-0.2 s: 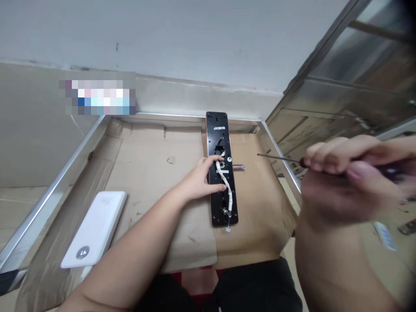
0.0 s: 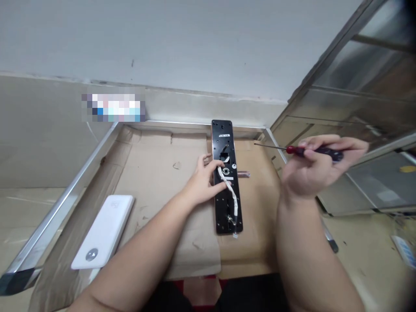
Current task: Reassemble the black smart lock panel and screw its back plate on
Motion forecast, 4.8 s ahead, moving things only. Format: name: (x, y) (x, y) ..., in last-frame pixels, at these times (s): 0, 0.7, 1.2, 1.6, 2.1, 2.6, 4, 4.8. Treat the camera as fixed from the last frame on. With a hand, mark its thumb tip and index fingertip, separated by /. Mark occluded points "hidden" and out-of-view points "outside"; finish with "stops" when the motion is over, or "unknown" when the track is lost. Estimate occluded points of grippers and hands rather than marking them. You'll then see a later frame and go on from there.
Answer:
screwdriver with purple and red handle: (294, 151) (266, 153) (267, 151) (266, 151) (265, 151) (265, 151) (264, 151) (280, 155)
left hand: (229, 184)/(225, 167) (199, 155)/(207, 163) (202, 157)/(209, 167) (204, 157)/(211, 167) (204, 156)/(211, 167) (217, 162)/(219, 167) (228, 183)/(226, 167) (228, 184)/(223, 167)
right hand: (307, 156)/(334, 156) (276, 154)/(291, 153) (278, 148)/(285, 149) (277, 147)/(284, 149) (275, 148)/(281, 149) (275, 147)/(281, 149) (273, 148)/(279, 149) (298, 155)/(308, 156)

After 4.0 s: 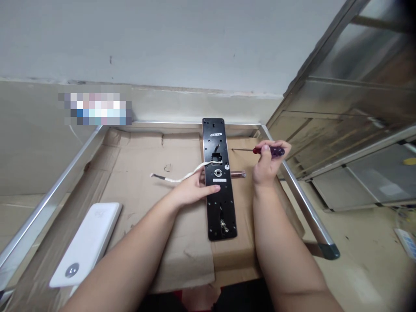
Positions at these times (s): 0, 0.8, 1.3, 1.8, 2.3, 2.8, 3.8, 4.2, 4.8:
screwdriver with purple and red handle: (257, 151) (274, 154) (320, 226) (308, 223) (287, 224) (269, 221) (278, 222) (278, 220) (281, 214)
right hand: (267, 147)/(273, 148) (293, 155)/(304, 155) outside/(388, 238) outside/(367, 232) unknown

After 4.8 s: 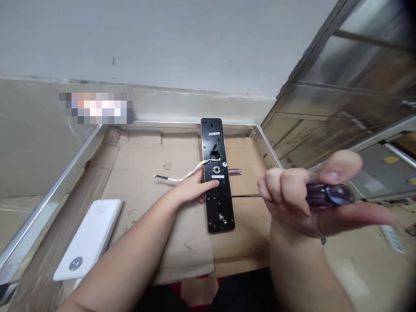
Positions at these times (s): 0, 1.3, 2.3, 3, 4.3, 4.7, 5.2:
screwdriver with purple and red handle: (273, 196) (267, 198) (269, 201) (280, 197) (307, 182) (312, 167) (248, 163)
left hand: (220, 182)/(214, 168) (220, 182)/(214, 168) (220, 182)/(214, 168) (215, 199)/(203, 203) (227, 197)/(229, 196) (199, 166)/(199, 174) (178, 167)/(176, 170)
right hand: outside/(338, 192) (378, 207)/(302, 208) (378, 201)/(300, 219) outside/(331, 196) outside/(372, 169) outside/(390, 149) (275, 133)/(269, 139)

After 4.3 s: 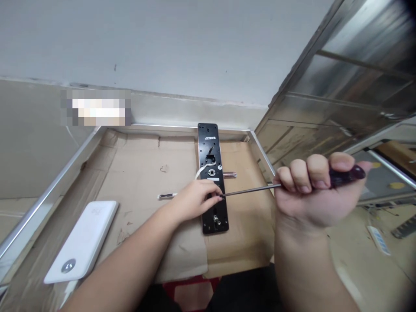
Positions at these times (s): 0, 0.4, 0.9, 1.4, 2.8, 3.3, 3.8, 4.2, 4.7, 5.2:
black smart lock panel with white cable: (212, 175) (212, 175) (212, 175) (212, 175) (222, 209) stops
screwdriver with purple and red handle: (291, 184) (295, 170) (241, 166) (239, 173) (235, 177) (244, 179) (246, 153) (250, 105) (252, 107) (253, 106)
left hand: (221, 199)/(223, 198) (194, 169)/(195, 177) (174, 170)/(172, 173) (198, 164)/(192, 155) (219, 181)/(216, 169) (221, 163)/(203, 143) (221, 171)/(203, 145) stops
right hand: (380, 155)/(342, 173) (400, 147)/(354, 156) (266, 139)/(261, 145) (258, 146)/(252, 152) (228, 161)/(230, 162) (244, 149)/(246, 154) unknown

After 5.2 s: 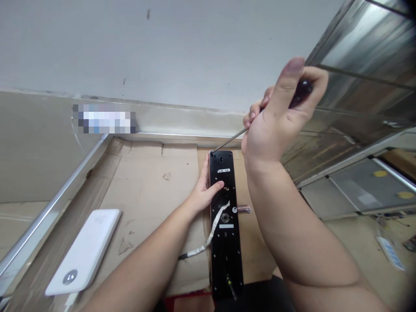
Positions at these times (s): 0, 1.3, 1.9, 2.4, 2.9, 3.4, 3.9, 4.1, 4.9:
screwdriver with purple and red handle: (255, 123) (235, 132) (232, 115) (234, 115) (224, 120) (226, 119) (227, 114) (232, 117) (233, 113)
right hand: (297, 59)/(275, 84) (316, 68)/(249, 109) outside/(241, 73) outside/(250, 75) outside/(233, 85) (273, 7)/(239, 88) (282, 21)/(233, 70) (309, 3)/(243, 60) outside/(254, 62)

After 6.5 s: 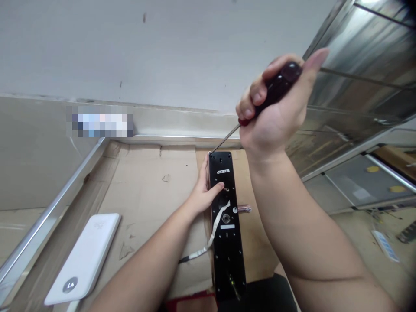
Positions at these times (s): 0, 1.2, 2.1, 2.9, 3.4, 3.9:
screwdriver with purple and red handle: (247, 116) (265, 165) (247, 187) (247, 191) stops
left hand: (224, 183)/(207, 155) (185, 174)/(179, 164) (186, 168)/(184, 161) (138, 264)/(138, 241) (207, 252)/(211, 236) (227, 241)/(210, 207)
right hand: (376, 23)/(273, 77) (289, 125)/(280, 132) (237, 176)/(234, 164) unknown

